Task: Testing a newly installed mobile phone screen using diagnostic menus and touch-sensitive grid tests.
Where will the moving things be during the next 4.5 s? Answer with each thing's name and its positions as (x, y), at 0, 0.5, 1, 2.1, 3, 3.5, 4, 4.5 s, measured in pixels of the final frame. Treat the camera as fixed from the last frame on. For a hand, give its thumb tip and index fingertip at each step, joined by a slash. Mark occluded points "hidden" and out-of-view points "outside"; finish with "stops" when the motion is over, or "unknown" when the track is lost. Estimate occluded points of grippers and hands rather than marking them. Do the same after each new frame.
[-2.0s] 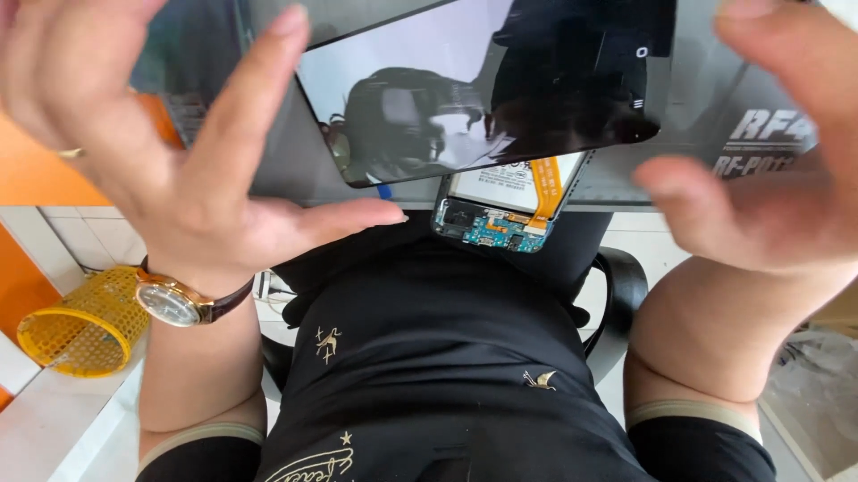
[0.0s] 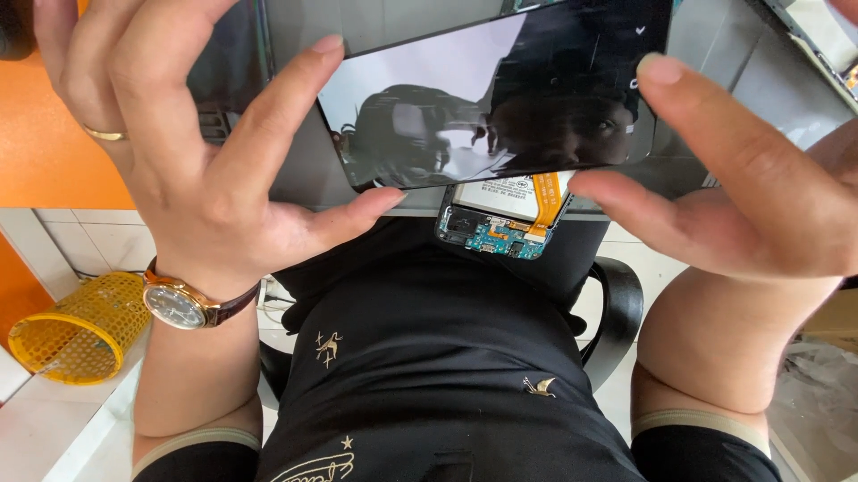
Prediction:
phone display panel: (493, 96) (500, 98) (443, 128) (477, 112) (475, 111) (467, 110) (483, 105) (484, 106)
left hand: (400, 210)/(337, 49) (399, 207)/(337, 47) (374, 225)/(309, 52) (426, 178)/(326, 64) (421, 182)/(321, 58) (418, 179)/(326, 54) (419, 173)/(330, 57) (417, 176)/(325, 51)

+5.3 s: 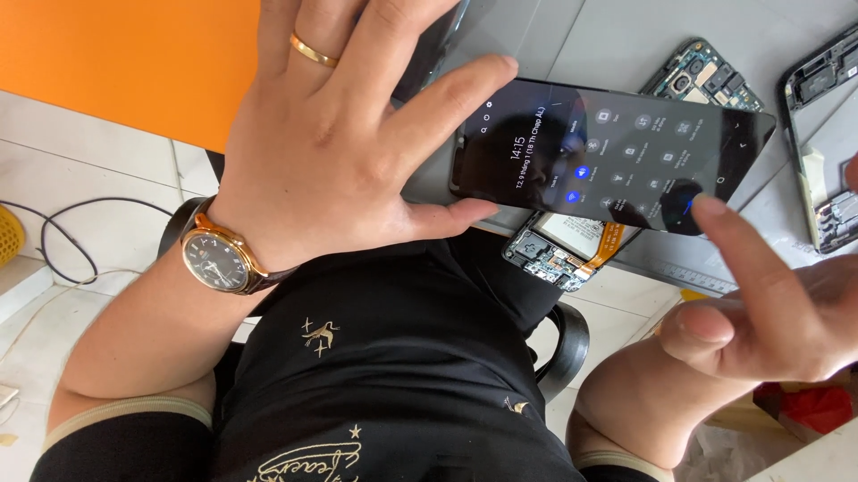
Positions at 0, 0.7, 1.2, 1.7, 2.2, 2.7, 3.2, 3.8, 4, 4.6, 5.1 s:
right hand: (718, 316)/(726, 191) (753, 316)/(748, 170) (755, 325)/(726, 164) (679, 322)/(685, 174) (634, 331)/(641, 193) (613, 291)/(636, 183) (694, 297)/(700, 201) (638, 286)/(669, 171) (647, 332)/(663, 227) (646, 306)/(689, 182) (737, 295)/(757, 163)

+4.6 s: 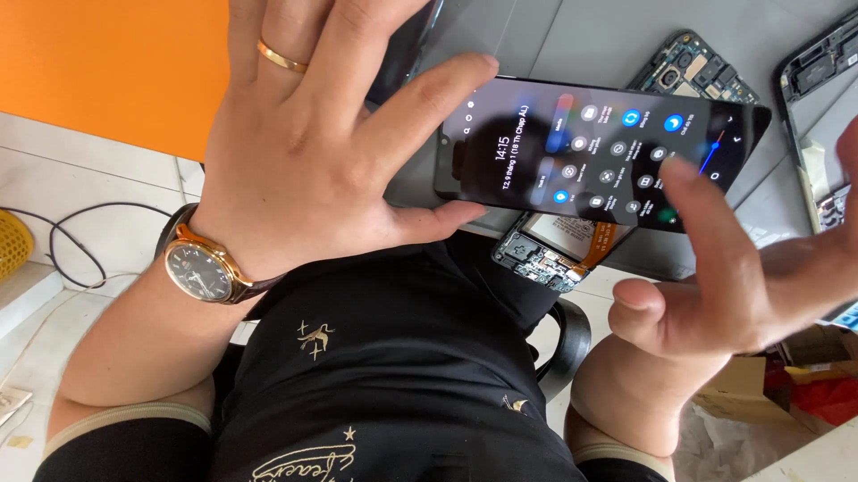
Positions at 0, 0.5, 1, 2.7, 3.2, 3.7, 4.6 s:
left hand: (485, 187)/(472, 66) (482, 186)/(468, 70) (484, 188)/(468, 69) (491, 184)/(455, 63) (513, 181)/(472, 58) (505, 181)/(463, 62) (507, 193)/(462, 61)
right hand: (628, 306)/(674, 178) (713, 297)/(739, 158) (622, 293)/(650, 157) outside unknown

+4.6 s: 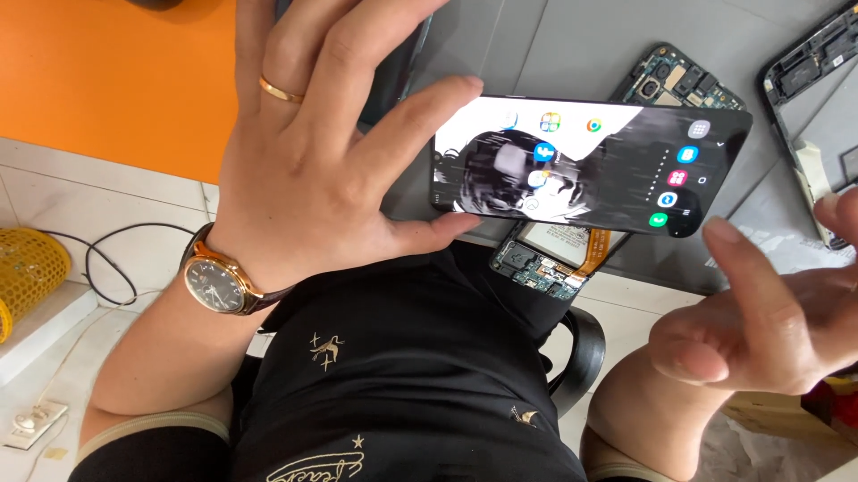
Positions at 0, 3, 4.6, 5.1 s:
phone display panel: (587, 163) (514, 167) (550, 185) (539, 185)
left hand: (505, 202)/(457, 83) (174, 137)/(178, 116) (463, 215)/(423, 106) (448, 214)/(425, 95)

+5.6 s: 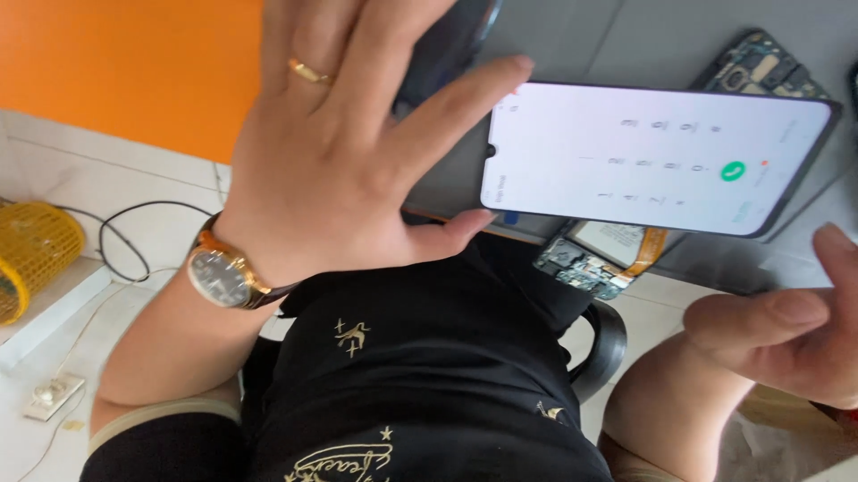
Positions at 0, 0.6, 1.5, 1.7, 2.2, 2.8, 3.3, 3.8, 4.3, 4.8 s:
phone display panel: (650, 157) (666, 136) (670, 139) (665, 139) (642, 146) (633, 145) stops
left hand: (494, 197)/(512, 69) (491, 168)/(508, 70) (511, 170)/(508, 69) (503, 170)/(509, 73) (476, 184)/(500, 76) (473, 193)/(496, 72) stops
right hand: (823, 303)/(837, 238) (812, 299)/(802, 242) (781, 298)/(797, 230) (651, 306)/(730, 207) (678, 338)/(750, 180) (653, 343)/(702, 180) (669, 333)/(714, 159) (706, 316)/(759, 145) (709, 304)/(747, 167) (739, 299)/(756, 187)

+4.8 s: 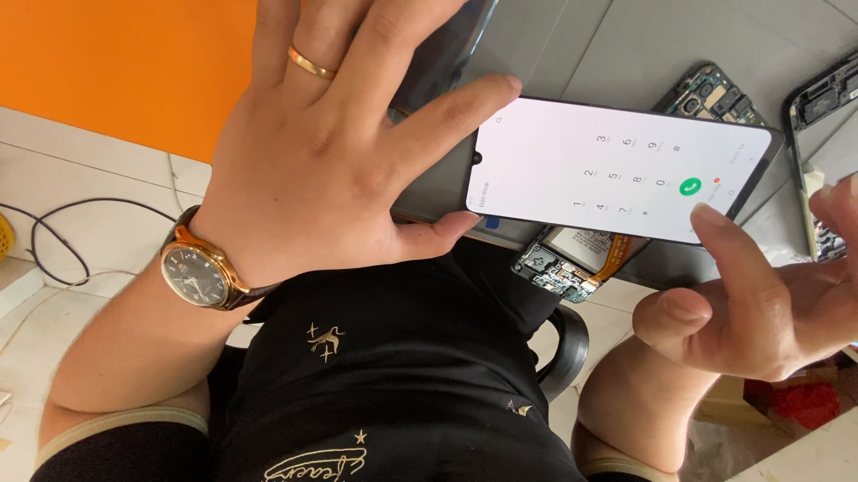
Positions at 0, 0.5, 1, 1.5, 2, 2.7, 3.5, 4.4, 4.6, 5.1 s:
right hand: (705, 306)/(716, 207) (702, 297)/(713, 207) (702, 297)/(712, 209) (716, 305)/(738, 223) (758, 329)/outside (768, 371)/(837, 299) (757, 360)/(784, 269) (752, 364)/(777, 275) (754, 361)/(775, 273) (750, 361)/(755, 261)

